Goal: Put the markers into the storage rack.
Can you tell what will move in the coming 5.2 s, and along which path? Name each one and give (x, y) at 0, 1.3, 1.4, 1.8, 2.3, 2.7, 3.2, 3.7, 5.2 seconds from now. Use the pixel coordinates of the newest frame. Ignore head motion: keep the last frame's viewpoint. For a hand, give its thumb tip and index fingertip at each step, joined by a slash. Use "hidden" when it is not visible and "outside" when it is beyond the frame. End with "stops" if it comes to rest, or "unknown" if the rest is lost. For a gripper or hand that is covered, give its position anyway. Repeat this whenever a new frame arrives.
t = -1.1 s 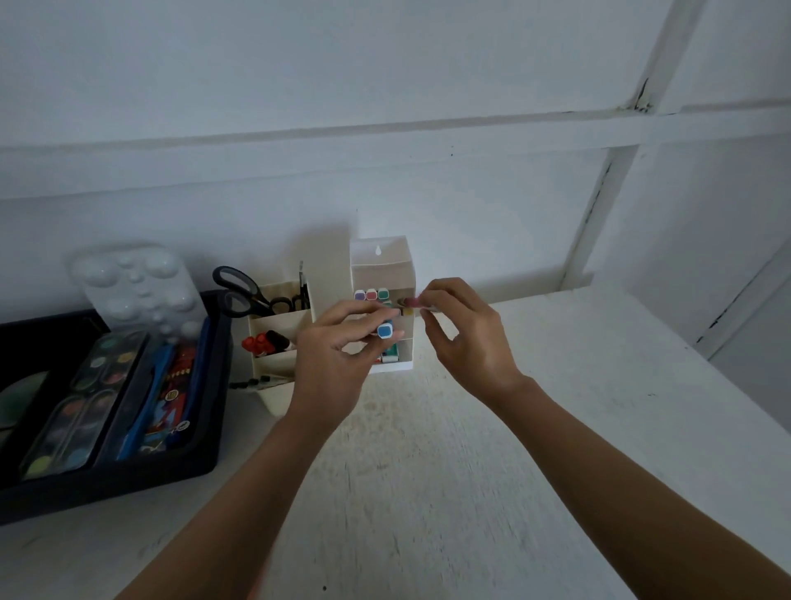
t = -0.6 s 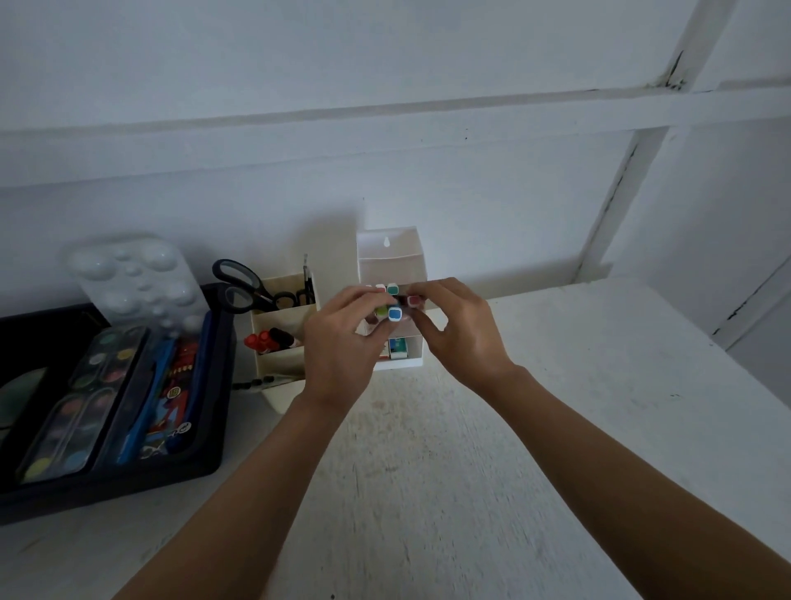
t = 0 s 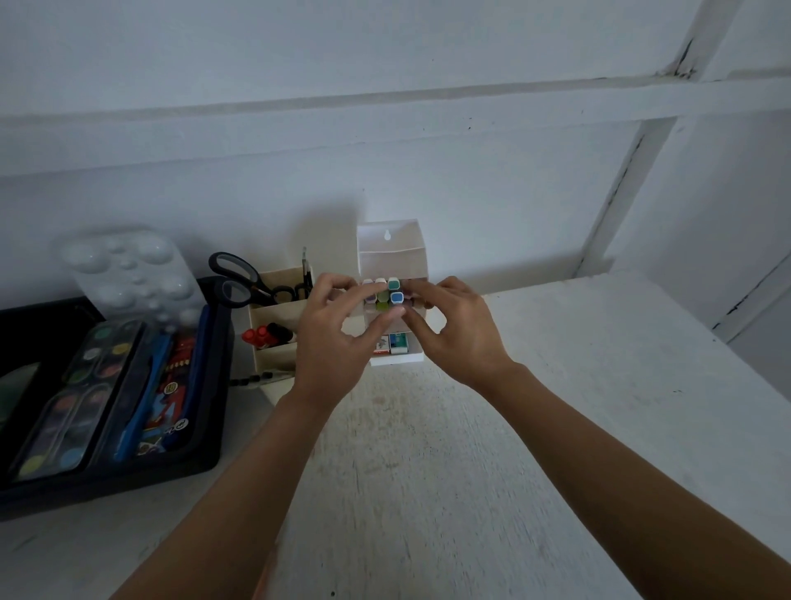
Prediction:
orange marker: hidden (260, 579) (260, 579) (260, 579) (278, 565) (416, 373) (443, 293) (426, 304) (419, 291)
left hand: (396, 307)/(379, 281) (382, 299)/(354, 264) (378, 314)/(347, 270) (254, 435)/(269, 426) (192, 503)/(216, 498) (281, 411)/(299, 403) (367, 290)/(340, 261) (368, 291)/(359, 267) (372, 297)/(366, 276)
right hand: (404, 305)/(402, 280) (412, 304)/(411, 288) (412, 316)/(413, 300) (301, 524)/(287, 506) (290, 536)/(276, 531) (395, 406)/(412, 351) (440, 303)/(448, 293) (430, 312)/(429, 297) (422, 298)/(421, 284)

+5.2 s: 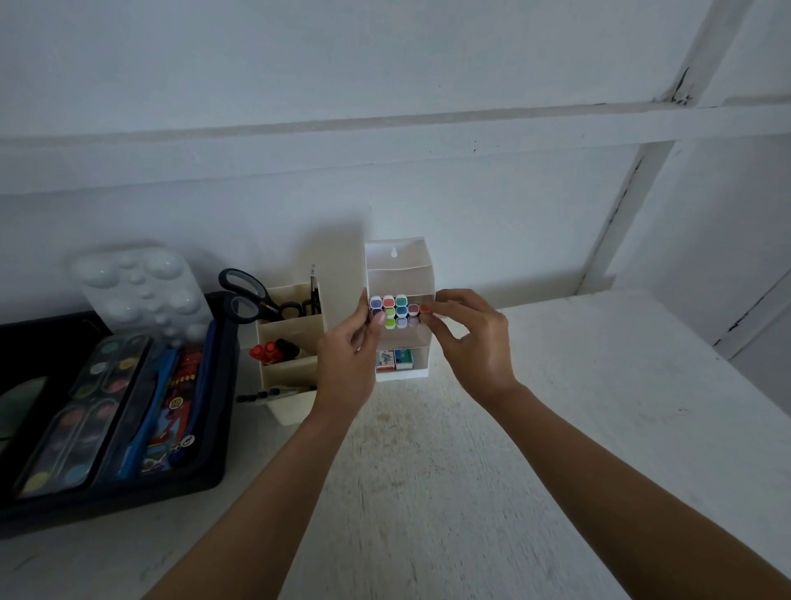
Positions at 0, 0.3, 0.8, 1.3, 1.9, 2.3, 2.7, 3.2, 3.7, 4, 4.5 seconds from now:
orange marker: (425, 308) (426, 308) (410, 316) stops
white tiered storage rack: (399, 308) (399, 308) (399, 308) (388, 317) (387, 323) (387, 323) (387, 323) (387, 323) (386, 324) (371, 329) (357, 333)
cream desk organizer with scissors and pens: (290, 353) (290, 353) (290, 353) (290, 353) (290, 353) (290, 353) (288, 361) stops
left hand: (380, 314)/(373, 293) (381, 313)/(372, 292) (381, 317)/(374, 293) (370, 342)/(357, 305) (306, 450)/(316, 429) (276, 428)/(249, 394) (274, 433)/(257, 398) (258, 443)/(250, 409) (261, 416)/(249, 398) (266, 414)/(252, 394) (266, 425)/(250, 401)
right hand: (429, 316)/(428, 301) (429, 315)/(428, 300) (443, 316)/(435, 302) (425, 316)/(417, 300) (409, 397)/(413, 392) (330, 399)/(350, 369) (316, 410)/(331, 381) (399, 383)/(411, 376) (394, 360)/(401, 331) (387, 365)/(391, 334) (372, 377)/(383, 344)

